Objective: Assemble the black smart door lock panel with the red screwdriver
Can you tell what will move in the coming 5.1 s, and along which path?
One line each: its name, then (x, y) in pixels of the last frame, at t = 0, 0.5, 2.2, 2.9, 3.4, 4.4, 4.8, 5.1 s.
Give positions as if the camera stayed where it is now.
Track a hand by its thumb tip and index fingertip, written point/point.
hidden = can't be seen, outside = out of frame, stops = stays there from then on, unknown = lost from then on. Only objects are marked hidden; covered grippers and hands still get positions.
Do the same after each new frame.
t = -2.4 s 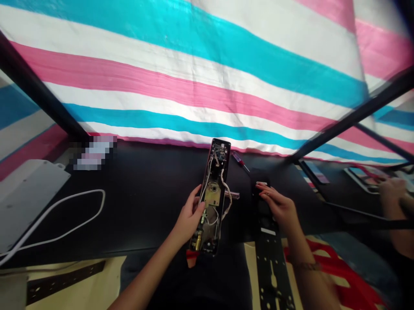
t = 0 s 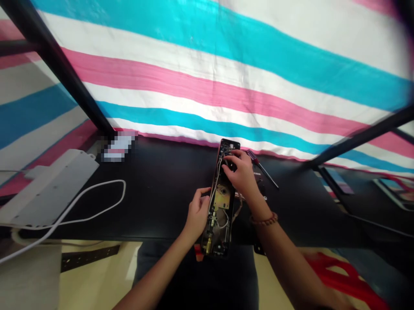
right hand: (225, 165)/(224, 160) (220, 159)/(218, 159) (221, 174)/(214, 161) (218, 179)/(215, 180) (224, 163)/(223, 164) (225, 168)/(222, 160) (224, 168)/(224, 166) (225, 166)/(224, 166)

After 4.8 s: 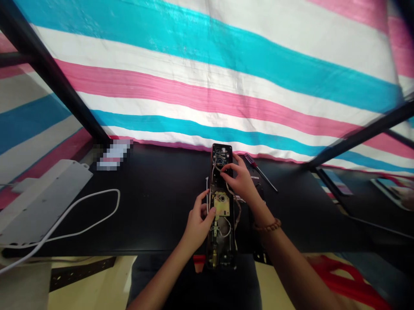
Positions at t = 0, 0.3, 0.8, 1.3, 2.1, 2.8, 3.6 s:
short thin grey cable: (217, 167) (216, 166) (214, 164) (237, 150) (240, 181) hidden hidden
right hand: (222, 174)/(222, 172) (223, 172)/(222, 172) (225, 172)/(221, 172) (238, 163)/(239, 163) (248, 179)/(245, 178) (229, 168)/(225, 165) (228, 165)/(222, 165)

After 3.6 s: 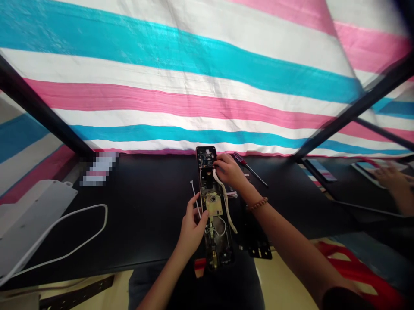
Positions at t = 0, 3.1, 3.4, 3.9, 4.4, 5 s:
white connector cable: (225, 196) (241, 198) stops
small brass plate: (213, 205) (213, 205) (214, 201) (214, 202) (178, 202) (179, 204)
left hand: (207, 211)/(199, 196) (258, 275)/(244, 235) (213, 203)/(215, 191) (212, 202)/(215, 195) (177, 201)/(178, 194) (194, 202)/(196, 195)
right hand: (216, 167)/(210, 168) (271, 183)/(267, 180) (270, 182)/(265, 180) (271, 182)/(266, 180) (270, 184)/(265, 181) (268, 184)/(264, 182)

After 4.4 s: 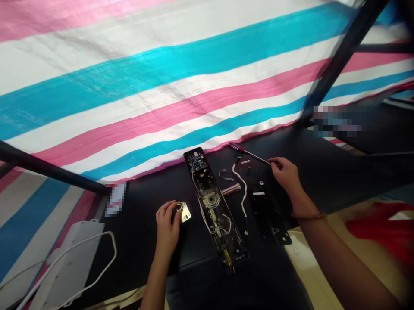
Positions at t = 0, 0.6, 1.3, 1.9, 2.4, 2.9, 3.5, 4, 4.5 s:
left hand: (179, 211)/(179, 204) (193, 209)/(194, 201) (178, 207)/(178, 202) (183, 211)/(185, 204) (202, 222)/(196, 209) (206, 219)/(202, 207) (194, 191)/(200, 188) (197, 196)/(206, 201) (196, 196)/(205, 203)

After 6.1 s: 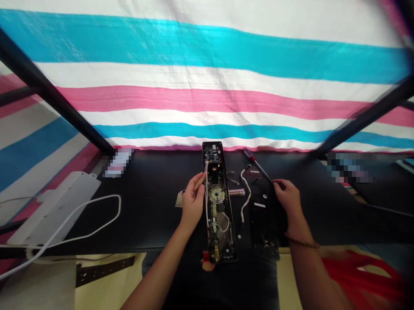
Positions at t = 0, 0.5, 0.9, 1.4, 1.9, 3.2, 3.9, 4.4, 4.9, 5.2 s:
red screwdriver: (258, 165) (258, 165) (258, 165) (258, 165) (258, 165) (258, 165) (259, 167) (260, 166) (263, 165) (267, 164)
left hand: (204, 185)/(203, 175) (211, 197)/(209, 182) (209, 196)/(209, 182) (207, 189)/(204, 179) stops
right hand: (275, 184)/(273, 183) (275, 184)/(272, 183) (275, 184)/(272, 183) (274, 184)/(272, 183) (274, 184)/(272, 183) (273, 185)/(272, 183) (273, 184)/(275, 184) (276, 183)/(277, 183) (281, 179)/(280, 182) (285, 178)/(283, 183)

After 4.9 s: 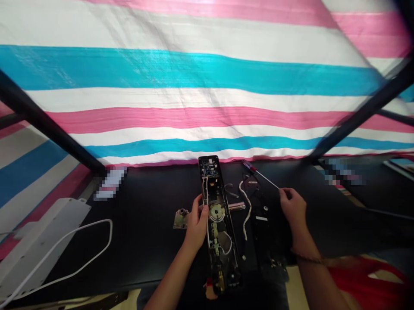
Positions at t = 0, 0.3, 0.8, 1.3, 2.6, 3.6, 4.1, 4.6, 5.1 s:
red screwdriver: (262, 176) (265, 175) (269, 175) (267, 177) (302, 160) (294, 169) (293, 166) (297, 164) (295, 163)
right hand: (281, 190)/(281, 192) (285, 188)/(283, 192) (289, 187)/(286, 198) (290, 187)/(291, 190) (304, 156)/(301, 155) (295, 156)/(299, 159) (301, 156)/(295, 152) (302, 155)/(302, 157) (305, 156)/(302, 152)

